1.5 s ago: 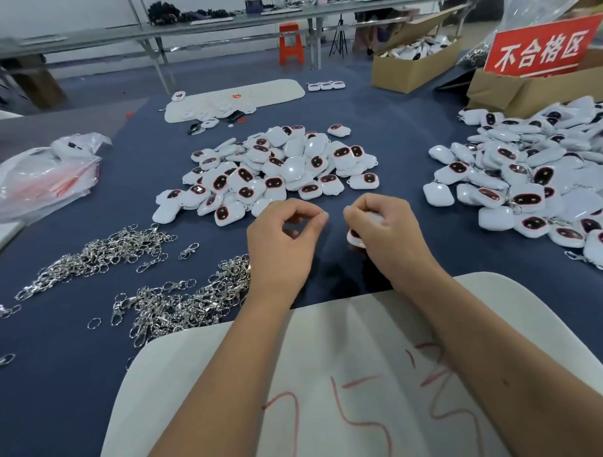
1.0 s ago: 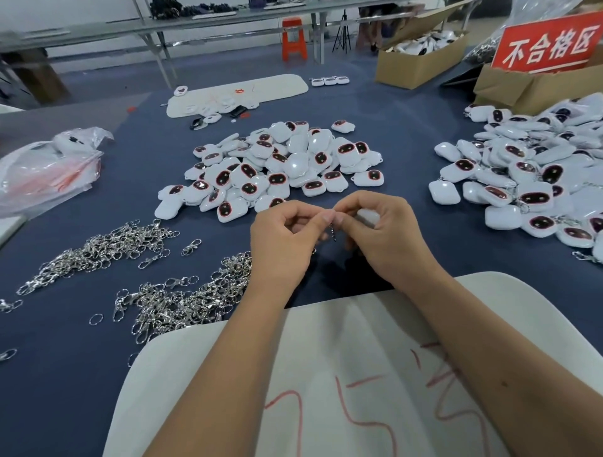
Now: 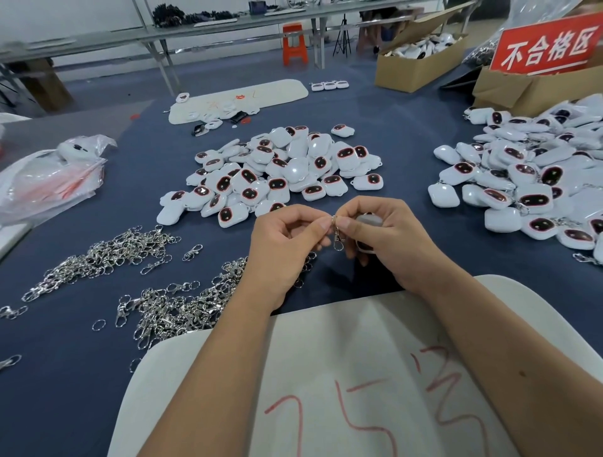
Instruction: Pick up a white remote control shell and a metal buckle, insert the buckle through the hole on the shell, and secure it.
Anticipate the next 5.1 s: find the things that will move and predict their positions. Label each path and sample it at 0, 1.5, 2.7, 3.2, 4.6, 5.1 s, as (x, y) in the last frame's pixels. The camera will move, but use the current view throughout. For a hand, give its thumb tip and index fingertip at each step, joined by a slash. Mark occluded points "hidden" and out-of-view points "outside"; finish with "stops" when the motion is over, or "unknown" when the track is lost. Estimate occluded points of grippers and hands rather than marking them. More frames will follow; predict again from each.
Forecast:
white remote control shell: (367, 229) (371, 222) hidden (366, 219) (347, 226) (356, 221)
metal buckle: (337, 236) (336, 232) (341, 227) (333, 220) (329, 228) (335, 233)
right hand: (337, 221)/(338, 230) (342, 221)/(339, 228) (345, 205)/(340, 219) (345, 206)/(339, 216) (334, 213)/(330, 223) (339, 214)/(339, 225)

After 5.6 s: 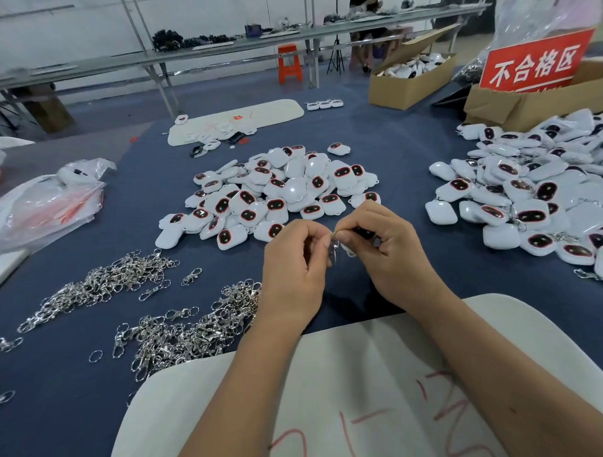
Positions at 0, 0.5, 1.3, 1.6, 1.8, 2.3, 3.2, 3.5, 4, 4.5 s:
white remote control shell: (358, 241) (354, 239) (362, 229) (360, 232) (360, 234) (367, 231) (365, 230) (363, 227) (351, 228) (345, 225)
metal buckle: (334, 248) (333, 242) (345, 256) (343, 257) (343, 259) (345, 246) (323, 252) (335, 238) (324, 242) (322, 229)
left hand: (324, 236)/(332, 244) (322, 231)/(330, 234) (331, 248)/(336, 256) (325, 252)/(337, 257) (328, 257)/(335, 254) (337, 246)/(341, 247) (334, 245)/(339, 242) (335, 242)/(331, 235) (317, 242)/(327, 243) (320, 231)/(321, 223)
right hand: (338, 232)/(338, 244) (339, 228)/(335, 237) (351, 225)/(370, 223) (351, 228)/(374, 227) (351, 230)/(373, 230) (357, 221)/(374, 226) (355, 220)/(379, 222) (351, 217)/(354, 215) (336, 230)/(341, 218) (343, 220)/(337, 216)

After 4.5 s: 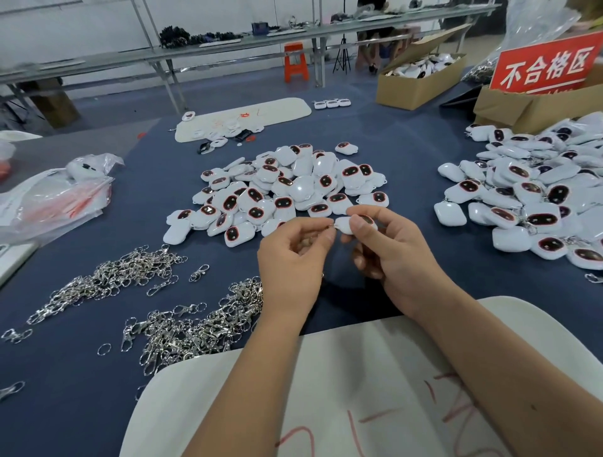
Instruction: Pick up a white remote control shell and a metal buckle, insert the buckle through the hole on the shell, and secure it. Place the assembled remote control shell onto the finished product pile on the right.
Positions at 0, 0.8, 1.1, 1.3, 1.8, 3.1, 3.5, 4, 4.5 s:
white remote control shell: (354, 224) (349, 231) (358, 219) (354, 222) (353, 226) (368, 222) (493, 179) hidden hidden
white remote control shell: (274, 227) (274, 227) (274, 227) (274, 227) (274, 227) (274, 227) (274, 227) (274, 227) (313, 234)
left hand: (329, 230)/(331, 221) (320, 248)/(322, 255) (333, 231)/(330, 222) (327, 230)/(325, 222) (323, 239)/(332, 240) (336, 235)/(341, 230) (420, 202)/(416, 194) (362, 223)/(367, 209) (296, 244)/(314, 221)
right hand: (352, 219)/(346, 215) (332, 236)/(340, 226) (348, 220)/(351, 211) (346, 220)/(347, 213) (340, 228)/(346, 218) (365, 207)/(362, 212) (467, 179)/(508, 182) (390, 229)/(379, 213) (323, 264)/(312, 235)

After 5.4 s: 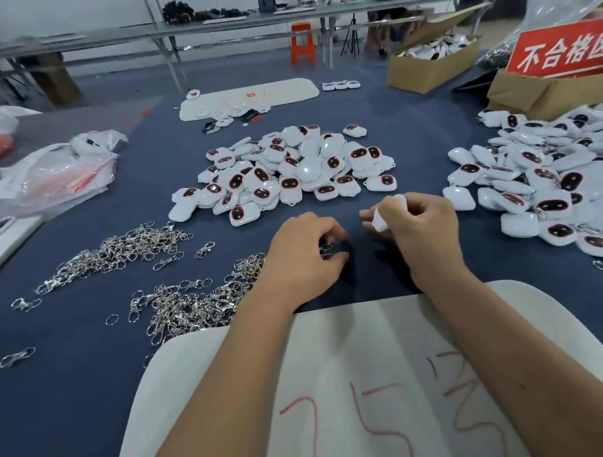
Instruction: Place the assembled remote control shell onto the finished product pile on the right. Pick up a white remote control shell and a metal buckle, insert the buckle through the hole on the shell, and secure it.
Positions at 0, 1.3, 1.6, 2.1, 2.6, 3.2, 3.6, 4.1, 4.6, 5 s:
white remote control shell: (388, 213) (391, 225) (394, 222) (387, 227) (396, 221) (397, 222) (401, 221) (386, 227) (398, 223) (393, 223)
metal buckle: (327, 251) (343, 216) (348, 218) (349, 227) (354, 219) (350, 230) (353, 226) (344, 228) (353, 224) (347, 226)
left hand: (343, 252)/(346, 241) (330, 219)/(331, 201) (338, 224)/(347, 217) (346, 219)/(347, 222) (336, 212)/(342, 214) (343, 219)/(349, 223) (340, 217)/(351, 219) (334, 216)/(344, 224) (341, 208)/(353, 216) (334, 208)/(344, 218)
right hand: (385, 211)/(381, 230) (353, 218)/(350, 219) (356, 215)/(350, 212) (345, 223)/(354, 220) (356, 214)/(353, 204) (354, 218)/(362, 207) (358, 215)/(367, 211) (355, 222)/(346, 218) (357, 214)/(354, 219) (352, 215)/(351, 219)

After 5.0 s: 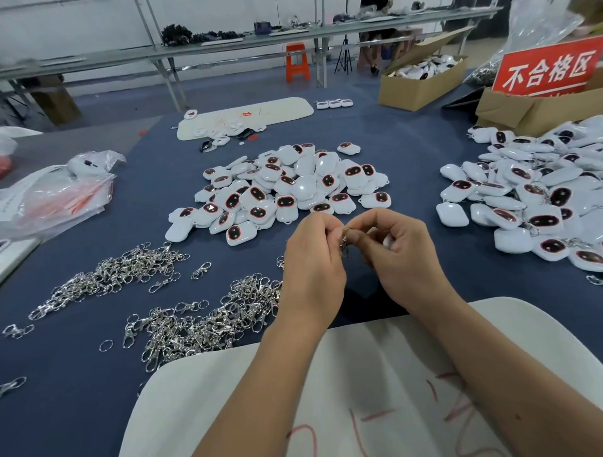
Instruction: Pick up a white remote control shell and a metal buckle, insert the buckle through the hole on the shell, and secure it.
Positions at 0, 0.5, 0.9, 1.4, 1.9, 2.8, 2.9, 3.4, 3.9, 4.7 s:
white remote control shell: (388, 241) (392, 243) (378, 262) (382, 274) (382, 274) (373, 232) stops
metal buckle: (343, 245) (351, 244) (349, 251) (345, 238) (334, 242) (357, 251) (357, 253) (353, 254) (353, 255) (346, 245)
left hand: (329, 227)/(340, 237) (323, 246)/(340, 249) (334, 242)/(344, 252) (332, 233)/(342, 239) (319, 241)/(332, 248) (341, 250)/(353, 259) (341, 250)/(352, 258) (336, 254)/(348, 257) (336, 239)/(346, 246) (339, 241)/(346, 241)
right hand: (348, 233)/(347, 238) (395, 232)/(384, 209) (369, 240)/(349, 244) (355, 234)/(351, 238) (367, 220)/(380, 251) (368, 225)/(374, 220) (368, 225)/(376, 224) (364, 226)/(380, 227) stops

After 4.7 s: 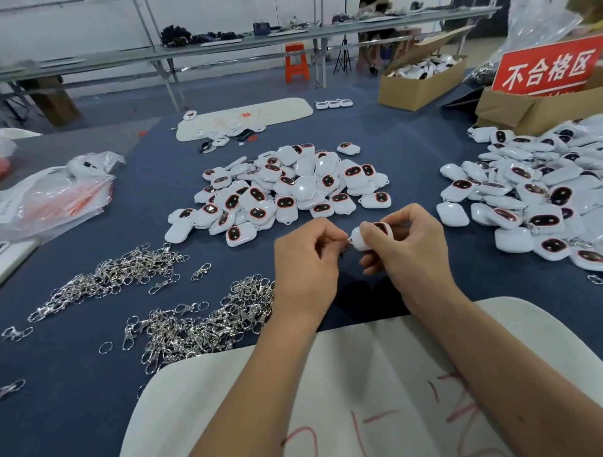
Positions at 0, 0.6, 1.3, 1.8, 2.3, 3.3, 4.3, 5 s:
white remote control shell: (371, 236) (373, 226) (367, 220) (365, 226) (363, 220) (364, 220) (380, 214) (466, 193)
metal buckle: (346, 246) (353, 236) (343, 227) (345, 243) (335, 220) (335, 219) (359, 224) hidden
white remote control shell: (376, 200) (376, 200) (376, 200) (376, 200) (376, 200) (376, 200) (376, 200) (391, 208)
left hand: (339, 241)/(346, 242) (344, 232)/(347, 228) (335, 232)/(337, 227) (331, 238)/(342, 241) (337, 229)/(334, 220) (337, 231)/(336, 223) (355, 233)/(355, 219) (380, 227)/(391, 224)
right hand: (364, 224)/(381, 227) (370, 213)/(384, 218) (360, 222)/(359, 210) (357, 218)/(359, 227) (358, 217)/(363, 217) (357, 217)/(368, 220) (374, 207)/(380, 209) (400, 224)/(390, 197)

